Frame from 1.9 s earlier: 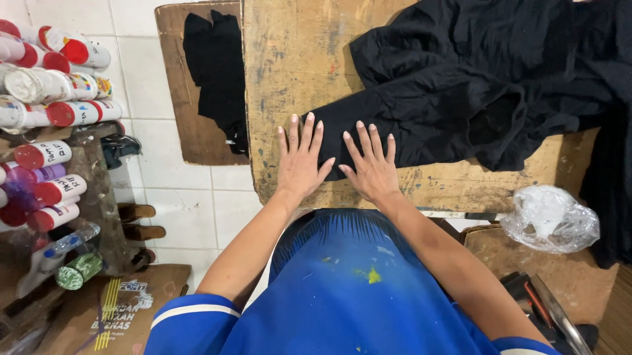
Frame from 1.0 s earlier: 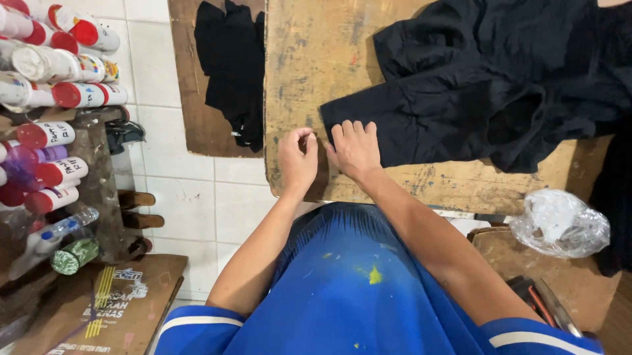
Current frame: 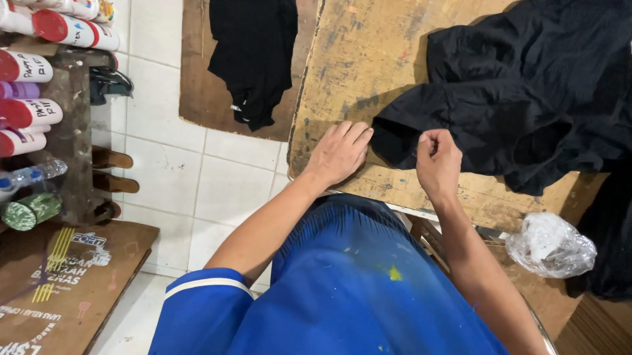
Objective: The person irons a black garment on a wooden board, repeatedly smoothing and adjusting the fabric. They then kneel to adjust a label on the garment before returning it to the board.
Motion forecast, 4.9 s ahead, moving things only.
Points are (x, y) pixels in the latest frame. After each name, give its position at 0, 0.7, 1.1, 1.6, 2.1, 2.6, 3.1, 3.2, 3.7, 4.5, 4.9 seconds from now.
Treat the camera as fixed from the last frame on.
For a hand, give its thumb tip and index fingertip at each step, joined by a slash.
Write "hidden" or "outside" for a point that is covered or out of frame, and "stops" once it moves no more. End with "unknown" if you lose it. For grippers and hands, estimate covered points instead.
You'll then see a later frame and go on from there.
left hand: (367, 148)/(370, 133) (375, 134)/(377, 123) (381, 151)/(392, 135) (371, 153)/(375, 132) (369, 155)/(371, 136) (369, 141)/(370, 113) (362, 151)/(354, 115) (354, 156)/(349, 120) (385, 172)/(393, 149) (426, 236)/(431, 218) (439, 250)/(446, 232)
right hand: (425, 140)/(423, 141) (433, 132)/(430, 134) (422, 136)/(420, 137) (395, 160)/(407, 131) (385, 160)/(395, 129) (381, 160)/(387, 130) (411, 171)/(429, 142) (443, 193)/(464, 176) (542, 272)/(545, 269) (541, 241)/(535, 246) (545, 230)/(542, 234)

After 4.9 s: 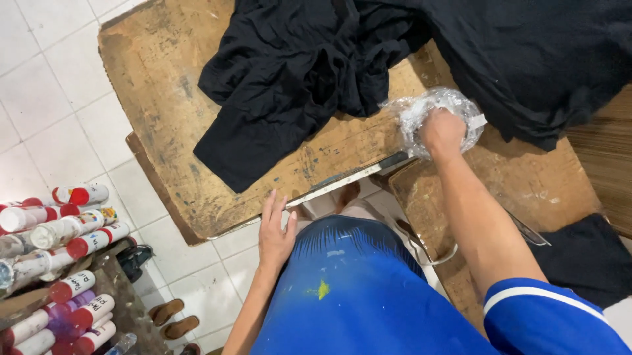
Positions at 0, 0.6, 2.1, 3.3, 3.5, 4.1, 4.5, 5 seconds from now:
small lettered transfer label: (477, 121) (475, 121) (237, 191) (233, 154) (228, 155) (225, 157) stops
left hand: (292, 213)/(287, 195) (294, 217)/(287, 201) (238, 200)/(239, 200) (231, 182)/(204, 157) (234, 181)/(205, 158) (238, 182)/(209, 159) (221, 192)/(192, 175) (225, 198)/(195, 179)
right hand: (429, 120)/(435, 124) (433, 119)/(439, 122) (240, 198)/(245, 179) (235, 155)/(238, 150) (232, 156)/(233, 152) (230, 157)/(231, 154) stops

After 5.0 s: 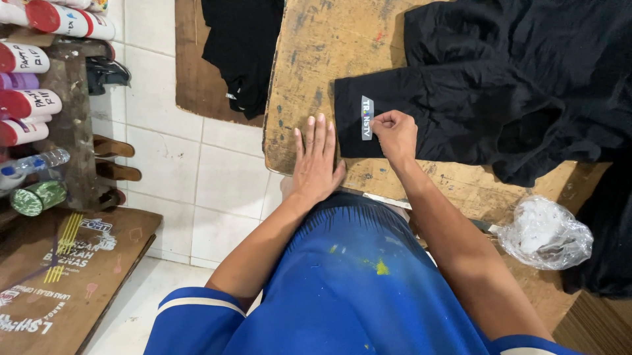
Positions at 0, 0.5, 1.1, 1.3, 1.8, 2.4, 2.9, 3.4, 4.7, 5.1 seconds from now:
left hand: (344, 163)/(332, 123) (366, 154)/(363, 111) (368, 156)/(360, 110) (366, 155)/(359, 109) (347, 155)/(344, 121) (358, 150)/(370, 117) (359, 150)/(373, 118) (353, 142)/(358, 108) (341, 154)/(351, 126) (351, 153)/(369, 126)
right hand: (374, 125)/(373, 122) (373, 124)/(374, 122) (374, 123)/(375, 122) (376, 124)/(375, 122) (378, 124)/(376, 122) (382, 125)/(382, 122) (388, 150)/(375, 129) (387, 153)/(374, 131) stops

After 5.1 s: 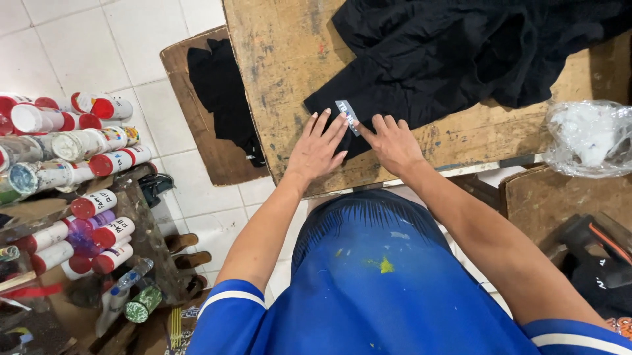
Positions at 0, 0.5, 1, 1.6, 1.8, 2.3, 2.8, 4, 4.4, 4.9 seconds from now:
clothes iron: (604, 247) (604, 247) (604, 247) (604, 247) (604, 247) (605, 257) outside (359, 159) (356, 146) (351, 154)
right hand: (376, 139)/(357, 125) (375, 137)/(357, 125) (378, 139)/(356, 126) (459, 196)/(458, 184) (538, 266)/(534, 278) (591, 266)/(598, 274) outside (370, 157)/(395, 158) stops

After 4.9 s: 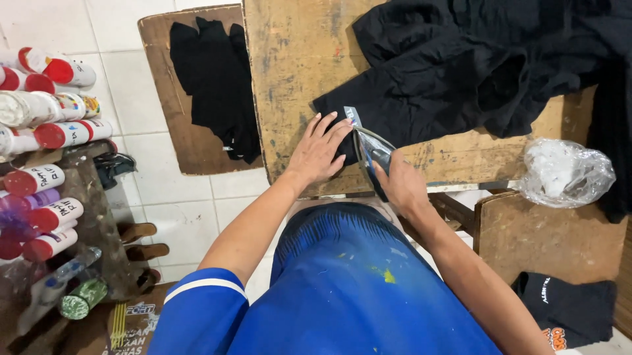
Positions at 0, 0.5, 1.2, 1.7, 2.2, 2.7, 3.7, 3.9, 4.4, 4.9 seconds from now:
clothes iron: (377, 163) (372, 154) (365, 144) (360, 121) (365, 104) (364, 113) (356, 119) (367, 152) (499, 267) (607, 273)
left hand: (344, 158)/(351, 127) (340, 154)/(346, 126) (332, 157)/(332, 134) (405, 156)/(410, 131) (410, 164)/(411, 149) (406, 161)/(406, 145) (408, 170)/(408, 143) (364, 195)/(362, 168) (317, 229)/(310, 213) (366, 214)/(362, 197)
right hand: (371, 165)/(392, 167) (369, 158)/(390, 160) (366, 144)/(386, 144) (372, 142)/(379, 134) (378, 132)/(388, 127) (397, 151)/(407, 148) (362, 126)/(380, 126) (364, 141)/(383, 139) (507, 225)/(502, 243) (629, 281)/(612, 269)

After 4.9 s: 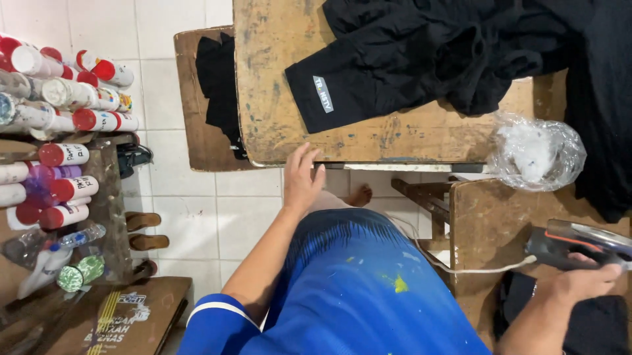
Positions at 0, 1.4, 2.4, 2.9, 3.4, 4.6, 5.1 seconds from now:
black t-shirt: (420, 39) (429, 38) (428, 25) (265, 14) (211, 15) (209, 99) (209, 99)
small lettered transfer label: (323, 94) (323, 94) (319, 85) (226, 103) (130, 121) hidden hidden
clothes iron: (578, 248) (498, 176) (498, 176) hidden hidden hidden hidden
left hand: (321, 166)/(318, 150) (376, 71)/(381, 50) (360, 61)/(363, 58) (81, 88)/(77, 76) outside (226, 259)/(220, 259) (209, 275)/(207, 277)
right hand: (613, 268)/(596, 258) (466, 30)/(468, 26) (479, 44)/(471, 23) unknown

